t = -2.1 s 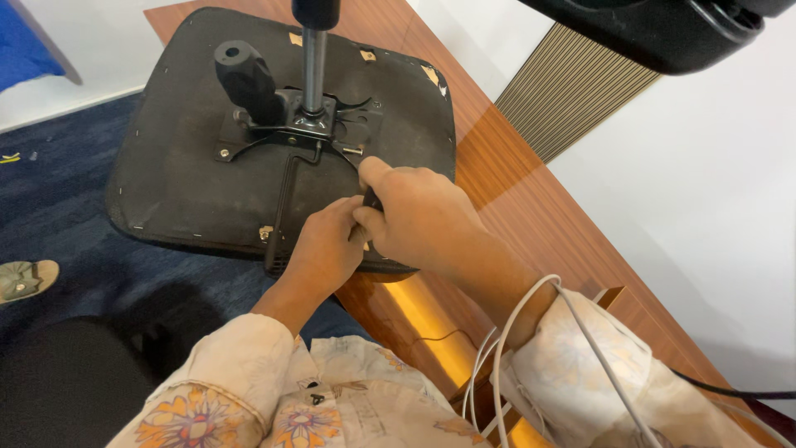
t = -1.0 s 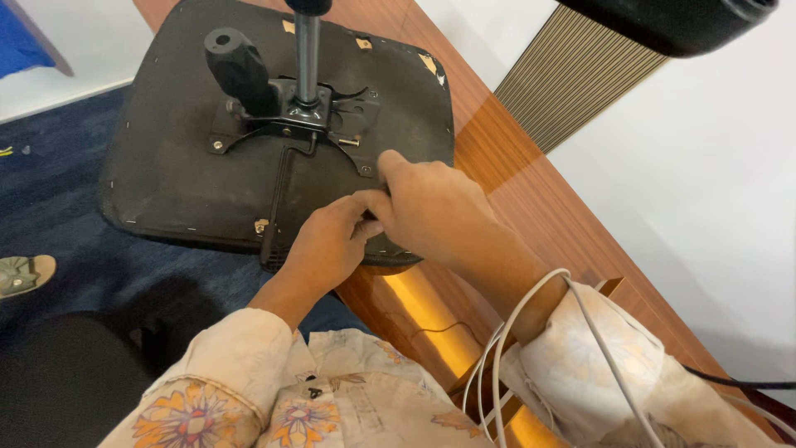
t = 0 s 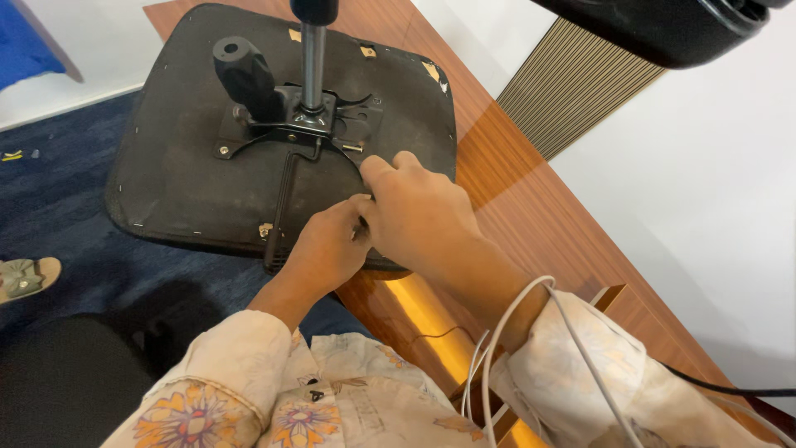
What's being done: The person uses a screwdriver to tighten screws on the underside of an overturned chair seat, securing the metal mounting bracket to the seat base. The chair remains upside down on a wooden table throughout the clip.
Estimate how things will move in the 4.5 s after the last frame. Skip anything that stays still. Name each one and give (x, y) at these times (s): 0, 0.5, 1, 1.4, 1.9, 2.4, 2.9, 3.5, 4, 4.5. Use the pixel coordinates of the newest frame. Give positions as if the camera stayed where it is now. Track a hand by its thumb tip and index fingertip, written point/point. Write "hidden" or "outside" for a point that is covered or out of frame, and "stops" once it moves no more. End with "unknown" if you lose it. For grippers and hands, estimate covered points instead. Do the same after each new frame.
left hand: (369, 226)/(373, 213) (372, 226)/(375, 216) (376, 228)/(376, 214) (367, 222)/(366, 219) (371, 227)/(371, 224) (373, 224)/(367, 225) (369, 229)/(373, 220) (373, 225)/(372, 216) (362, 227)/(366, 212) (360, 225)/(359, 223)
right hand: (363, 206)/(380, 189) (366, 208)/(386, 186) (366, 210)/(393, 192) (359, 211)/(382, 185) (363, 203)/(389, 191) (373, 237)/(369, 212) (366, 208)/(394, 203) (375, 233)/(383, 213) (358, 208)/(373, 192) (348, 200)/(371, 189)

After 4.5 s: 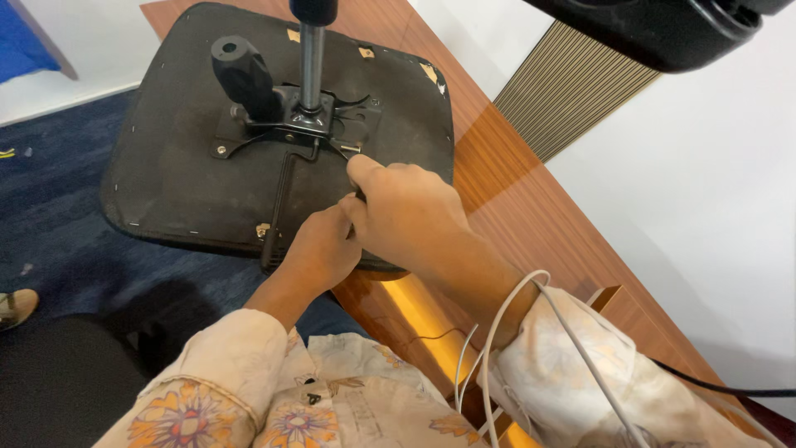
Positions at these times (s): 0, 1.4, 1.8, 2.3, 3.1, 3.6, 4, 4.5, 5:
black-handled screwdriver: (359, 197) (354, 197) (353, 181) (362, 193) (363, 188) (357, 188) (354, 183) (361, 185) (355, 183)
left hand: (358, 226)/(357, 225) (366, 218)/(358, 208) (357, 219)/(357, 213) (362, 227)/(363, 214) (362, 223)/(359, 212) (368, 219)/(353, 214) (352, 220)/(353, 208) (373, 217)/(354, 218) (357, 222)/(354, 213)
right hand: (346, 202)/(369, 191) (352, 207)/(331, 190) (336, 186)/(353, 165) (353, 200)/(362, 185) (353, 200)/(350, 166) (351, 200)/(331, 163) (344, 200)/(344, 163) (363, 198)/(342, 166) (342, 197)/(339, 159)

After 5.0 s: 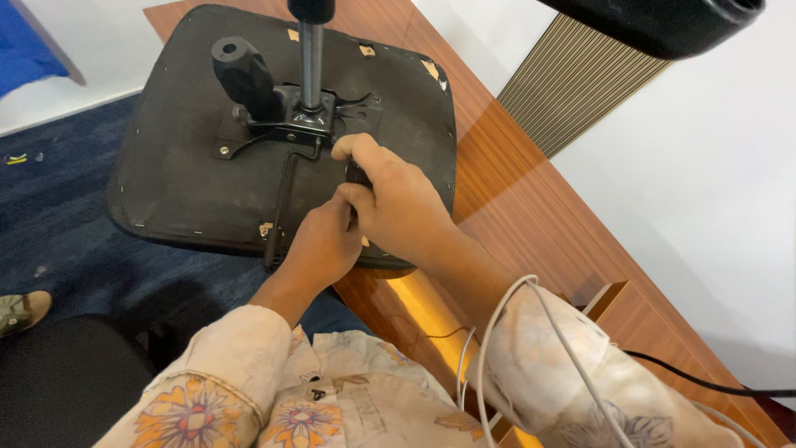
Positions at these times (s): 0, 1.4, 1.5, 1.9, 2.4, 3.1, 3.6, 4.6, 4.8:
black-handled screwdriver: (356, 178) (359, 183) (363, 193) (356, 184) (361, 179) (365, 184) (366, 181) (352, 184) (359, 183)
right hand: (344, 191)/(340, 153) (356, 196)/(360, 165) (355, 197)/(347, 170) (348, 193)/(330, 160) (343, 185)/(349, 149) (353, 193)/(348, 169) (353, 193)/(358, 165) (339, 193)/(346, 170) (348, 194)/(348, 170)

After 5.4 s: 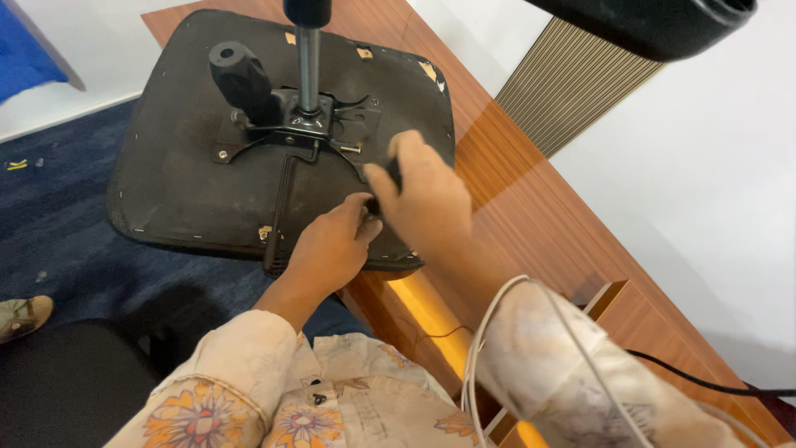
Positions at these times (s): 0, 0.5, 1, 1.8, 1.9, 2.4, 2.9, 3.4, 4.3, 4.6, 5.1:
black-handled screwdriver: (388, 182) (384, 195) (366, 192) (373, 189) (372, 187) (366, 190) (369, 185) (368, 187) (370, 185) (367, 188) (364, 188)
left hand: (375, 222)/(364, 201) (380, 227)/(371, 210) (369, 222)/(363, 217) (377, 214)/(368, 202) (377, 217)/(365, 210) (374, 215)/(363, 208) (367, 216)/(363, 207) (368, 216)/(365, 205) (373, 219)/(366, 206) (372, 222)/(360, 217) (363, 224)/(359, 211)
right hand: (370, 169)/(395, 150) (364, 200)/(388, 187) (351, 190)/(367, 183) (367, 202)/(352, 163) (354, 196)/(359, 168) (364, 198)/(347, 178) (352, 194)/(357, 162) (355, 206)/(363, 167) (346, 185)/(370, 161) (362, 202)/(348, 167) (350, 200)/(350, 168)

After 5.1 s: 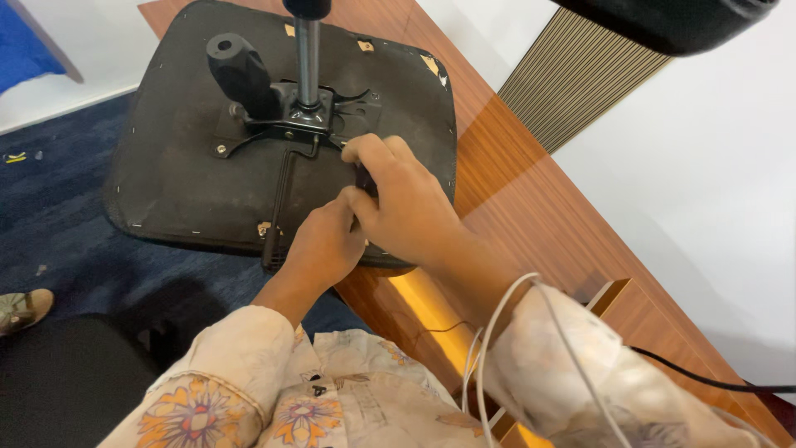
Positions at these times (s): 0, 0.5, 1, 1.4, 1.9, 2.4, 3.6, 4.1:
right hand: (352, 194)/(352, 161) (345, 183)/(366, 163) (342, 189)/(361, 154) (353, 190)/(345, 139) (329, 183)/(345, 155) (337, 190)/(361, 157) (348, 194)/(345, 160) (340, 196)/(338, 159)

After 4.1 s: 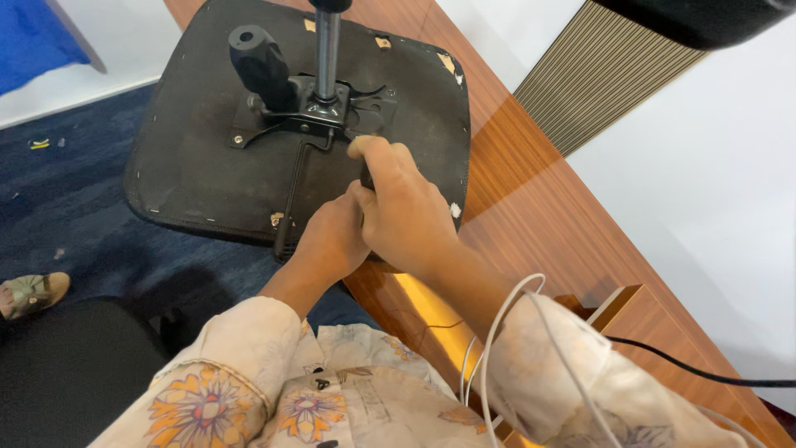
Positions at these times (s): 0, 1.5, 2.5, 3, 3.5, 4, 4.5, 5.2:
black-handled screwdriver: (367, 178) (388, 163) (409, 181) (429, 182) (411, 186) (391, 200) (388, 193) (388, 187)
left hand: (379, 214)/(362, 204) (377, 214)/(370, 188) (377, 222)/(378, 199) (376, 229)/(382, 205) (383, 233)/(373, 207) (393, 219)/(379, 213) (396, 218)/(378, 210) (388, 213)/(376, 204)
right hand: (357, 191)/(356, 154) (372, 169)/(384, 112) (400, 183)/(418, 148) (413, 176)/(438, 151) (403, 192)/(423, 166) (382, 197)/(414, 187) (383, 182)/(409, 170) (380, 198)/(374, 171)

